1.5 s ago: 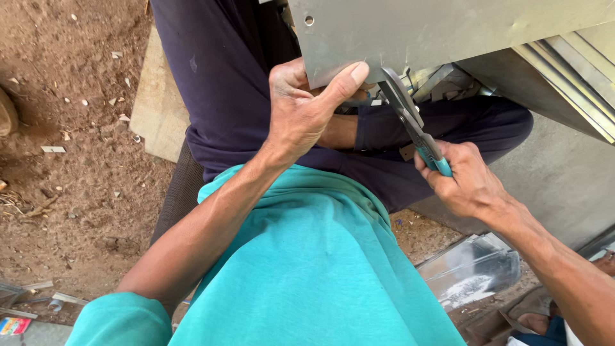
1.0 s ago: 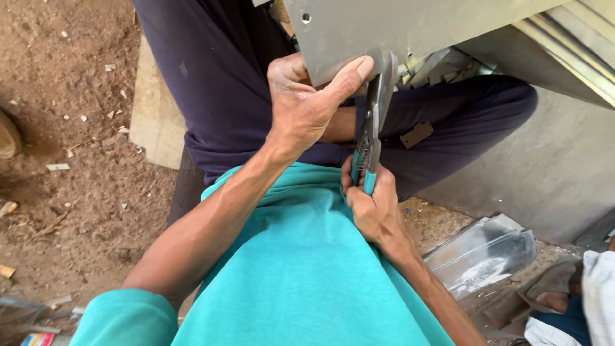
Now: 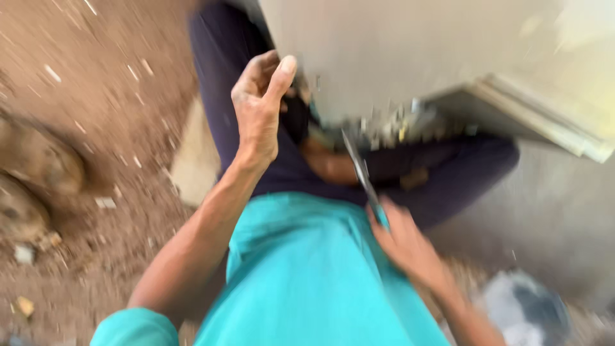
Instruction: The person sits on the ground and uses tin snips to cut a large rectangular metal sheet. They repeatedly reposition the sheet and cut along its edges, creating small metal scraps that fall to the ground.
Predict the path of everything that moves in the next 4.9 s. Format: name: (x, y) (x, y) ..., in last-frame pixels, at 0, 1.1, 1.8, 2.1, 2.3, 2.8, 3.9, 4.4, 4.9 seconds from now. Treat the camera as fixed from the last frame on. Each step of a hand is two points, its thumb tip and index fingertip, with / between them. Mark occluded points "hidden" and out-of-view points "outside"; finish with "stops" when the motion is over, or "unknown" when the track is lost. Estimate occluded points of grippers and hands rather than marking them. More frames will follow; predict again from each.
tin snips with teal handles: (364, 178) (389, 225) stops
large notched metal sheet: (404, 48) (500, 36) outside hidden hidden hidden hidden hidden hidden
large metal sheet with ring mark: hidden hidden outside outside outside (427, 15) (402, 56) (408, 52) (421, 71)
small dark metal template: (413, 179) (413, 179) (413, 179) (413, 179) (413, 179) (454, 202) hidden hidden (455, 220)
left hand: (294, 66)/(294, 59) (302, 141)/(308, 151) outside outside (420, 63)/outside (412, 125)/(506, 135) (434, 128)/(512, 150) (428, 144)/(534, 148) (444, 133)/(514, 155)
right hand: (379, 225)/(379, 216) (484, 261)/(460, 271) outside (586, 108)/outside (529, 191)/(523, 187) (443, 208)/(459, 203) (392, 136)/(410, 127) (403, 131)/(413, 122) (445, 218)/(454, 211)

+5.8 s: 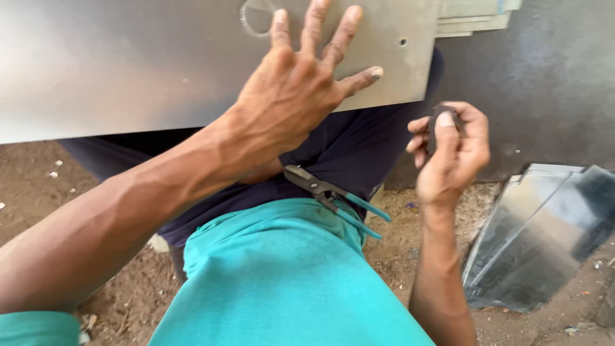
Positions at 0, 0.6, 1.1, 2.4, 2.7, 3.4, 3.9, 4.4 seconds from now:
tin snips with teal handles: (332, 197) (332, 197) (332, 197) (300, 142) (280, 133) (334, 158) (336, 153) (324, 146)
large metal sheet with ring mark: (207, 58) (199, 62) (194, 76) (173, 120) (161, 124) (178, 99) (190, 99) (188, 101)
small dark metal template: (438, 125) (406, 107) (366, 147) hidden hidden hidden hidden hidden
left hand: (322, 97)/(379, 63) (319, 100)/(374, 64) (335, 140)/(355, 105) (227, 174)/(227, 147) (218, 172)/(220, 150) (280, 106)/(293, 102) (285, 109)/(295, 101) (286, 116)/(294, 118)
right hand: (448, 122)/(436, 111) (370, 104)/(378, 93) (368, 156)/(380, 128) (351, 172)/(339, 157) (327, 159)/(329, 151) (318, 215)/(309, 188) (324, 203)/(317, 188) (308, 189)/(306, 178)

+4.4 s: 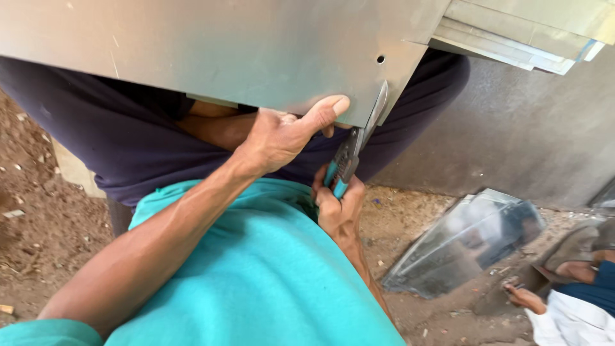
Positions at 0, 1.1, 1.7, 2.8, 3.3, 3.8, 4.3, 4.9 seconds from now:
tin snips with teal handles: (354, 146) (406, 158) (459, 147) (443, 165) (401, 83) (401, 78) (397, 74) (361, 121)
large metal sheet with ring mark: (235, 48) outside outside (308, 16) (300, 19) (303, 19) (303, 11) (201, 29)
left hand: (341, 107)/(341, 108) (524, 29)/outside (458, 72)/(450, 65) (349, 83)/(348, 77) (328, 85)/(312, 63) (327, 81)/(313, 57) (327, 91)/(325, 68) (354, 58)/(353, 58)
right hand: (325, 189)/(322, 174) (374, 198)/(370, 191) (401, 185)/(393, 154) (446, 206)/(435, 185) (462, 122)/(444, 104) (458, 100)/(460, 97) (463, 103)/(457, 99) (340, 177)/(332, 156)

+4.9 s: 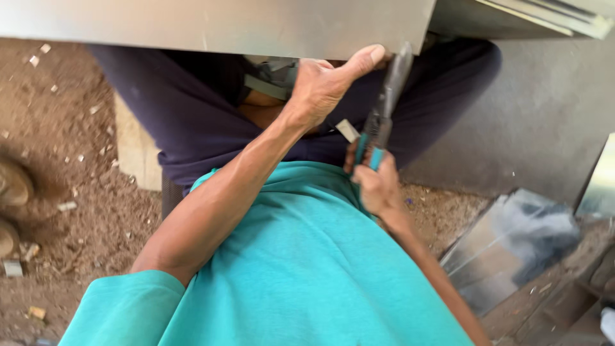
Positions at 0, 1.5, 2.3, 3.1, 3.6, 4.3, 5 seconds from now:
tin snips with teal handles: (381, 115) (340, 169) (343, 167) (416, 144) (387, 148) (411, 135) (531, 141)
large metal sheet with ring mark: (240, 24) outside outside (369, 50) (349, 44) (350, 35) (308, 0)
left hand: (378, 55)/(375, 57) outside/(22, 111) (365, 67)/(368, 73) (400, 81)/(406, 83) (428, 86)/(425, 81) (447, 67)/(434, 61) outside
right hand: (359, 172)/(350, 152) (419, 78)/(407, 89) (377, 212)/(385, 197) (427, 198)/(416, 182) (372, 201)/(364, 172) (415, 195)/(417, 187) (595, 190)/(589, 178)

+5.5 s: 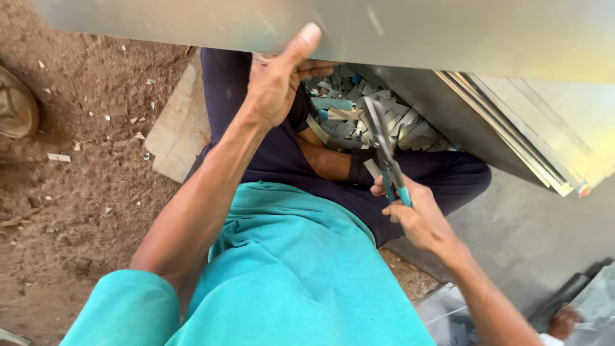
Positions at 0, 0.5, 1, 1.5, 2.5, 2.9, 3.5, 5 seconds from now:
tin snips with teal handles: (386, 154) (400, 119) (379, 153) (367, 125) (346, 214) stops
large metal sheet with ring mark: (356, 31) (360, 24) (282, 24) (258, 25) (259, 21) (439, 118) (499, 127) (495, 132)
small dark metal template: hidden hidden hidden hidden hidden hidden (560, 201) (583, 195)
left hand: (308, 37)/(320, 27) (329, 46)/(338, 37) (402, 76)/(403, 68) (405, 78)/(403, 63) (158, 54)/(146, 40) (420, 181)/(413, 173) (489, 202)/(471, 202) (487, 208)/(466, 221)
right hand: (400, 209)/(385, 188) (403, 167)/(390, 152) (363, 193)/(355, 176) (366, 161)/(369, 157) (466, 199)/(472, 194) (429, 253)/(440, 253) (563, 211)/(567, 208) (581, 218)/(578, 207)

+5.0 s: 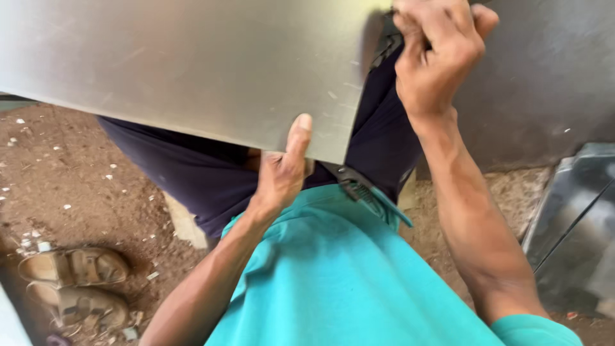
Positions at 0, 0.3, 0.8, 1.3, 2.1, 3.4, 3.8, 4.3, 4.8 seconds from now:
tin snips with teal handles: (361, 188) (361, 188) (358, 188) (396, 179) (377, 154) (333, 121) (323, 126) (318, 135) (372, 136)
large metal sheet with ring mark: (202, 67) (205, 63) (284, 50) (319, 44) (306, 51) (178, 77) (166, 80) (152, 71) (174, 45)
small dark metal template: (392, 12) hidden hidden hidden hidden (337, 114) stops
narrow metal offcut strip: hidden hidden hidden hidden hidden (171, 147) (170, 156) (181, 163) (170, 171)
left hand: (308, 122)/(314, 147) (311, 130)/(318, 142) (368, 112)/(369, 110) (409, 95)/(406, 93) (414, 86)/(413, 82) (181, 159)/(188, 155) (180, 167)/(193, 170) (188, 176)/(200, 178) (181, 153)/(168, 147)
right hand: (410, 40)/(393, 32) (371, 165)/(362, 157) (409, 233)/(410, 220) (407, 230)/(390, 196) (384, 208)/(372, 191) (303, 182)/(288, 175) (284, 186)/(278, 182) (270, 185)/(263, 181) (341, 187)/(341, 183)

